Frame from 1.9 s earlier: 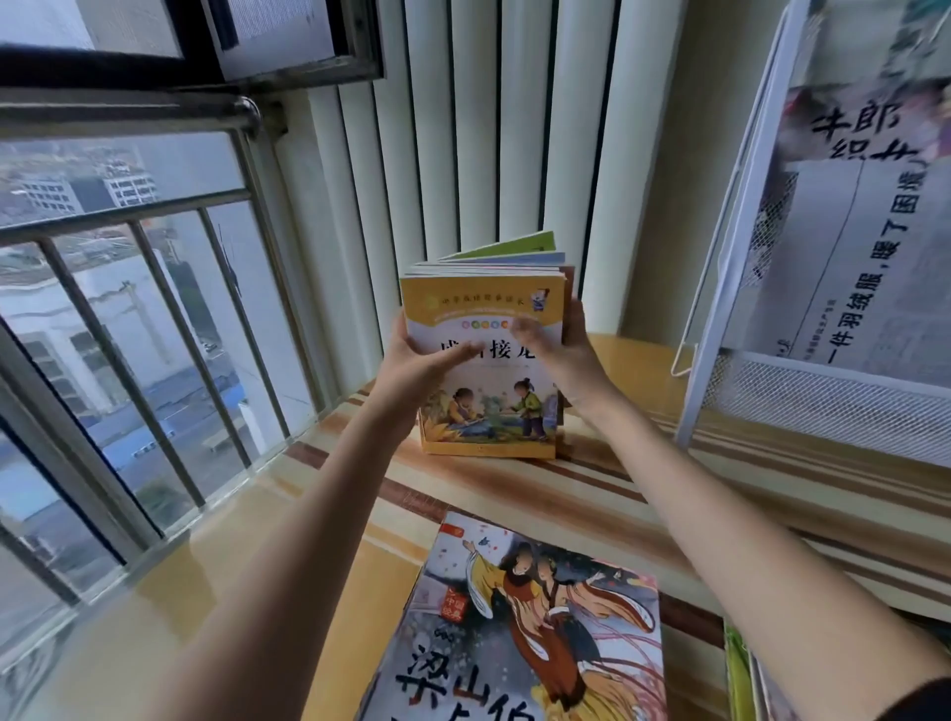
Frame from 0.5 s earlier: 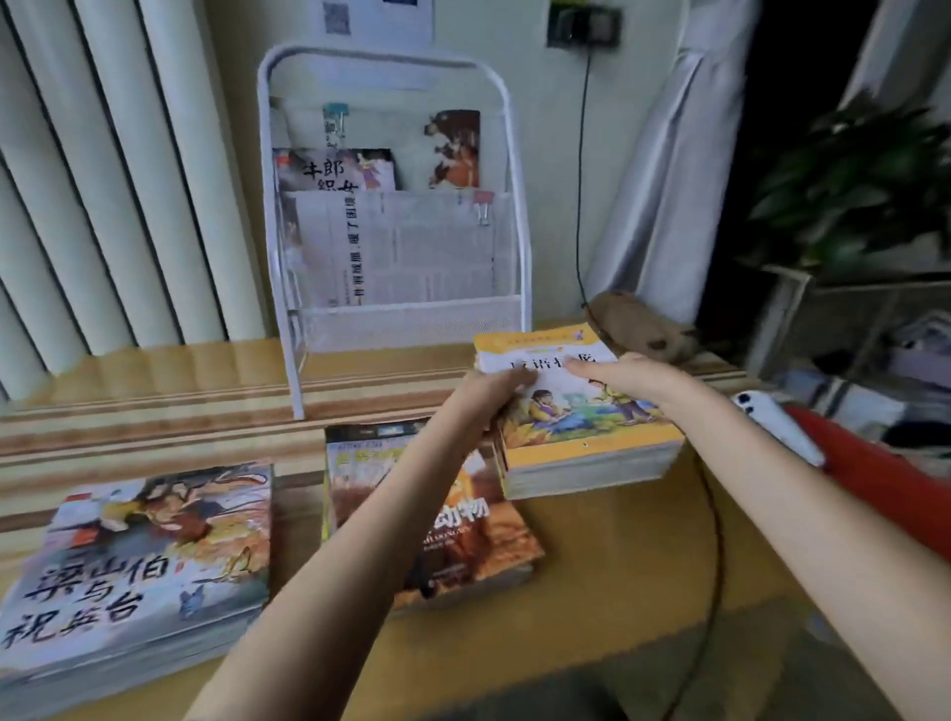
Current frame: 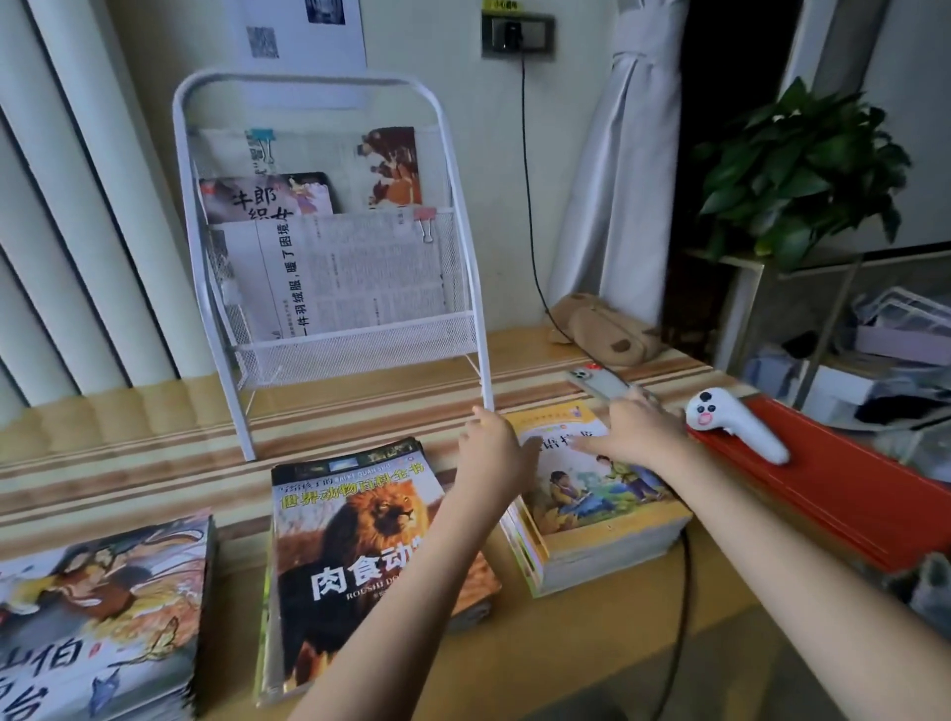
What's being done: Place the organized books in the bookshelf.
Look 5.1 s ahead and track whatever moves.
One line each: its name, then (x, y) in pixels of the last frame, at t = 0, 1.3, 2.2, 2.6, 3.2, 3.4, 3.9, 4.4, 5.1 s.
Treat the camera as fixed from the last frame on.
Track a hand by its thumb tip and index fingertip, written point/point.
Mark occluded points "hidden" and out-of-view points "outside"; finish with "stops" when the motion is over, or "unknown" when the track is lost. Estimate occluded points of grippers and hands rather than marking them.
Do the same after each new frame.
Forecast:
stack of yellow-covered books: (590, 491) (559, 475) stops
white metal book rack: (339, 268) (358, 287) (349, 304) (348, 302) (327, 268) stops
gray-pink picture book (牛郎织女): (267, 202) (267, 202) (241, 219) (289, 116) (386, 532) (379, 536) (109, 637) (108, 641) (64, 620)
stack of picture books with a couple on the cover (梁山伯与祝英台): (97, 624) (97, 624) (97, 624) (97, 624) (97, 624) (97, 624) (97, 624) outside (65, 693)
left hand: (528, 439)/(487, 429) (192, 248)/(189, 269) (141, 212)/(106, 155) (157, 221)/(126, 170) (319, 549)/(293, 516) (312, 544)/(272, 500) outside (3, 656)/outside outside
right hand: (561, 435)/(599, 415) (464, 239)/(476, 272) (255, 203)/(295, 213) (315, 101)/(329, 100) (396, 489)/(409, 461) (391, 483)/(405, 449) (153, 567)/(221, 491) (173, 583)/(183, 556) (132, 556)/(163, 492)

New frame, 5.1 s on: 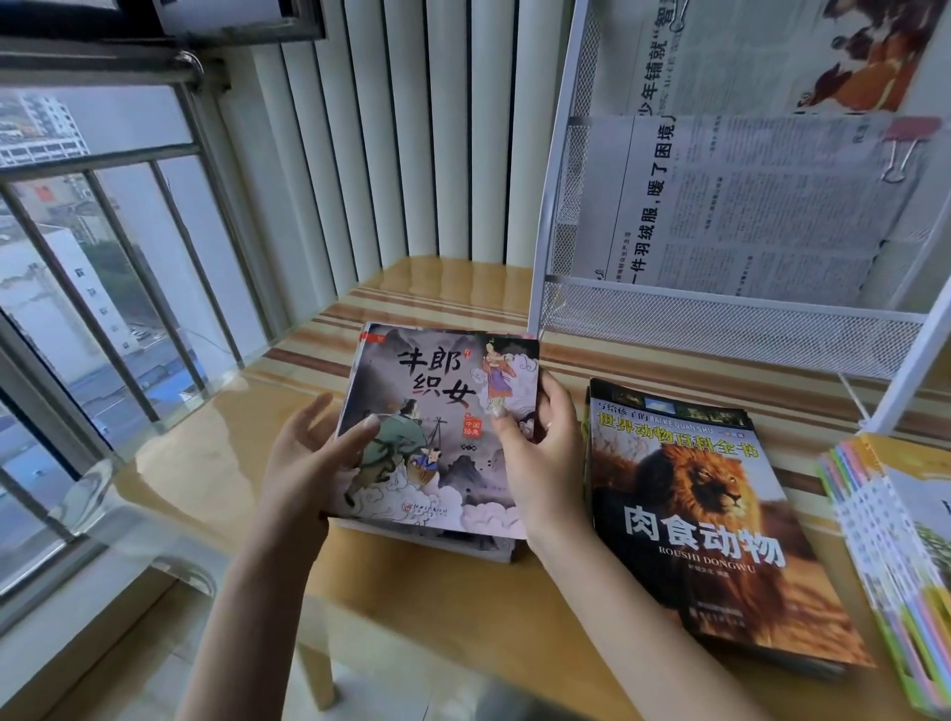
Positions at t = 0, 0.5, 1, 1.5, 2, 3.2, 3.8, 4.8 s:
gray-pink picture book (牛郎织女): (438, 431) (440, 396) (481, 331) outside (699, 74) (682, 64) stops
stack of picture books with a couple on the cover (梁山伯与祝英台): (431, 483) (442, 379) (477, 326) outside (682, 78) hidden hidden hidden
stack of blue phoenix picture books (百鸟朝凤): (438, 544) (438, 544) (438, 544) (438, 544) (438, 544) (438, 544) (442, 470) (467, 379)
left hand: (380, 424)/(357, 394) (414, 417)/(387, 353) (461, 321)/(414, 285) outside (672, 104)/outside (589, 152)/(580, 88) (417, 411)/(396, 420) (426, 368)/(401, 337)
right hand: (495, 409)/(523, 367) (484, 382)/(499, 348) (513, 318)/(528, 290) outside (707, 102)/(716, 108) (711, 189)/(688, 179) (466, 485)/(506, 393) (494, 386)/(504, 377)

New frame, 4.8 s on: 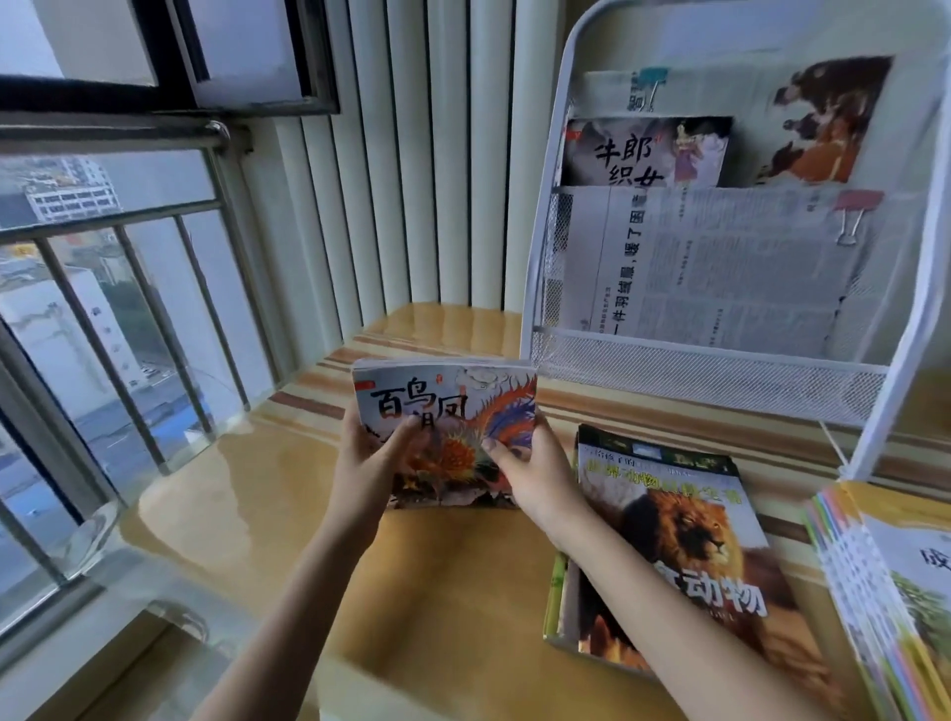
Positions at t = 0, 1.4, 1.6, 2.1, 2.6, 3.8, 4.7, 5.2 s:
stack of blue phoenix picture books (百鸟朝凤): (446, 434) (810, 163) (799, 163) (793, 163) (800, 162) (843, 158) stops
stack of lion-cover animal books: (684, 557) (684, 557) (684, 557) (684, 557) (684, 557) (660, 568) (651, 433) (708, 223)
left hand: (416, 420)/(393, 389) (766, 171)/(757, 112) (763, 171)/(744, 116) (746, 160)/(755, 113) (733, 162)/(762, 103) (591, 468)/(572, 458) (619, 416)/(571, 361) (647, 245)/(605, 222)
right hand: (480, 436)/(491, 427) (852, 103)/(873, 45) (807, 133)/(846, 123) (815, 120)/(846, 87) (807, 155)/(816, 91) (690, 510)/(732, 476) (686, 442)/(695, 420) (727, 269)/(753, 249)

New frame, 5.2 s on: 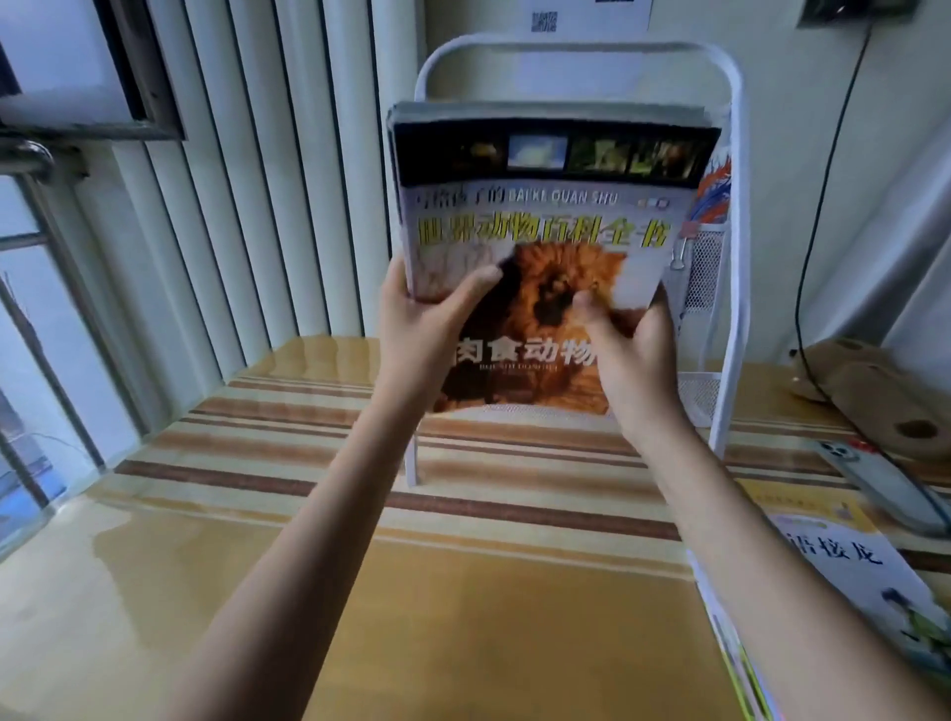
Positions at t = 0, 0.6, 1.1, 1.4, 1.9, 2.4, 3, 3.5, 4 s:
stack of yellow-covered books: (832, 587) (832, 587) (832, 587) (832, 587) (813, 605) (791, 607) (742, 526) (682, 459) (674, 258)
stack of lion-cover animal books: (542, 260) (492, 289) stops
left hand: (498, 279)/(460, 255) (472, 292)/(390, 203) (461, 286)/(412, 218) (462, 310)/(417, 256) (725, 556)/(720, 540) (748, 510)/(721, 522) (777, 462)/(716, 431) (702, 455)/(640, 405) (668, 226)/(621, 205)
right hand: (576, 297)/(598, 277) (527, 309)/(568, 321) (532, 323)/(578, 340) (585, 348)/(606, 354) (842, 538)/(870, 516) (834, 557)/(853, 553) (834, 491)/(852, 466) (747, 436)/(749, 398) (703, 215)/(716, 195)

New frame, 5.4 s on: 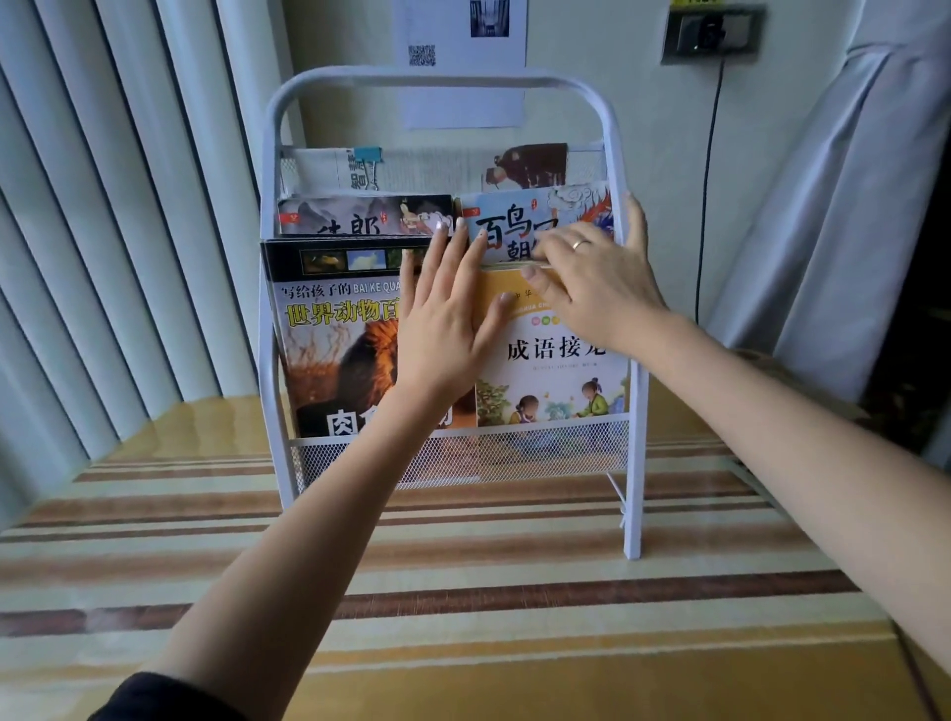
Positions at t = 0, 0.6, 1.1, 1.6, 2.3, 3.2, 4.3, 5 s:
stack of yellow-covered books: (553, 364) (541, 373) (543, 374) (561, 394) stops
white metal book rack: (453, 305) (453, 305) (453, 305) (455, 311) (457, 339) (458, 341) (459, 350) (459, 350)
gray-pink picture book (牛郎织女): (366, 217) (366, 217) (366, 217) (366, 217) (366, 217) (366, 217) (341, 228) (347, 230)
stack of blue phoenix picture books (百鸟朝凤): (535, 223) (535, 223) (535, 223) (535, 223) (535, 223) (545, 226) (555, 224) (553, 220)
stack of lion-cover animal books: (371, 349) (378, 354) (368, 356) (349, 387) stops
left hand: (506, 287)/(476, 227) (413, 273)/(359, 195) (391, 304)/(360, 226) (260, 345)/(271, 394) (219, 381)/(240, 413) (225, 387)/(247, 431) (450, 215)/(445, 195) (438, 216)/(430, 198)
right hand: (525, 259)/(541, 252) (497, 251)/(508, 243) (449, 300)/(477, 262) (632, 306)/(628, 350) (499, 280)/(558, 230) (429, 222)/(487, 288) (456, 184)/(446, 187) (439, 204)/(456, 194)

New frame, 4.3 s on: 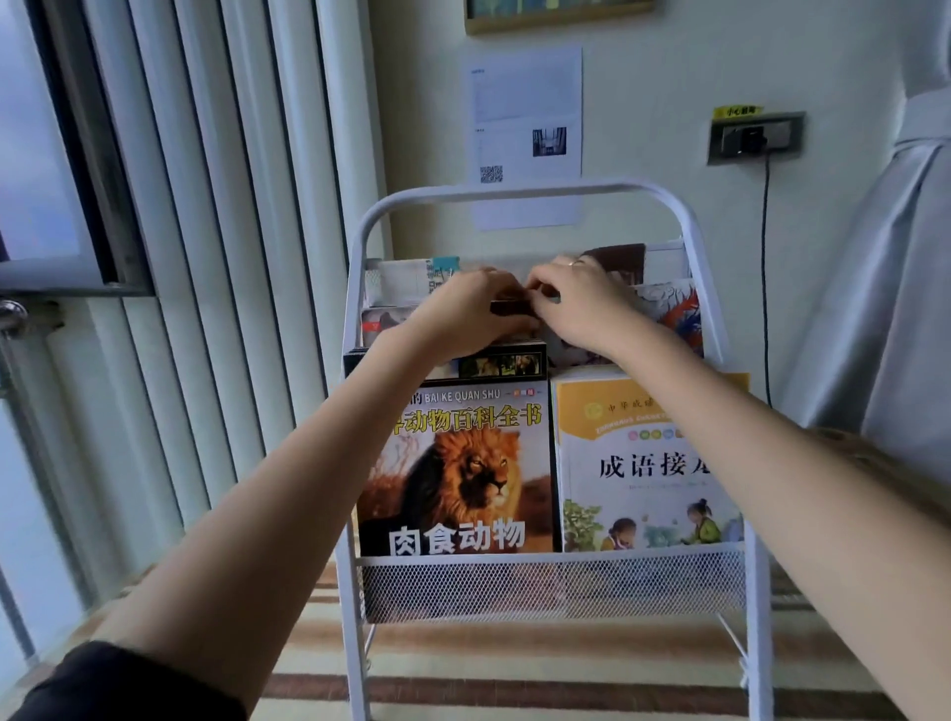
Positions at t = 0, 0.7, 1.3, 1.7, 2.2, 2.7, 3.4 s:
white metal book rack: (542, 431) (542, 431) (542, 431) (542, 431) (542, 431) (542, 431) (560, 388)
gray-pink picture book (牛郎织女): (431, 324) (436, 326) (446, 327) (443, 323) (459, 322) (444, 328) (444, 328)
stack of blue phoenix picture books (百鸟朝凤): (624, 320) (624, 320) (624, 330) (620, 326) (628, 325) (648, 326) (648, 326)
left hand: (529, 314)/(522, 296) (516, 314)/(508, 298) (518, 316)/(534, 289) (516, 312)/(529, 287) (459, 277)/(434, 312) (379, 389)/(336, 368) (395, 366)/(378, 413)
right hand: (532, 287)/(522, 288) (517, 304)/(532, 295) (683, 226)/(722, 213) (675, 301)/(720, 270) (535, 297)/(530, 293) (760, 325)/(776, 314) (743, 340)/(733, 403)

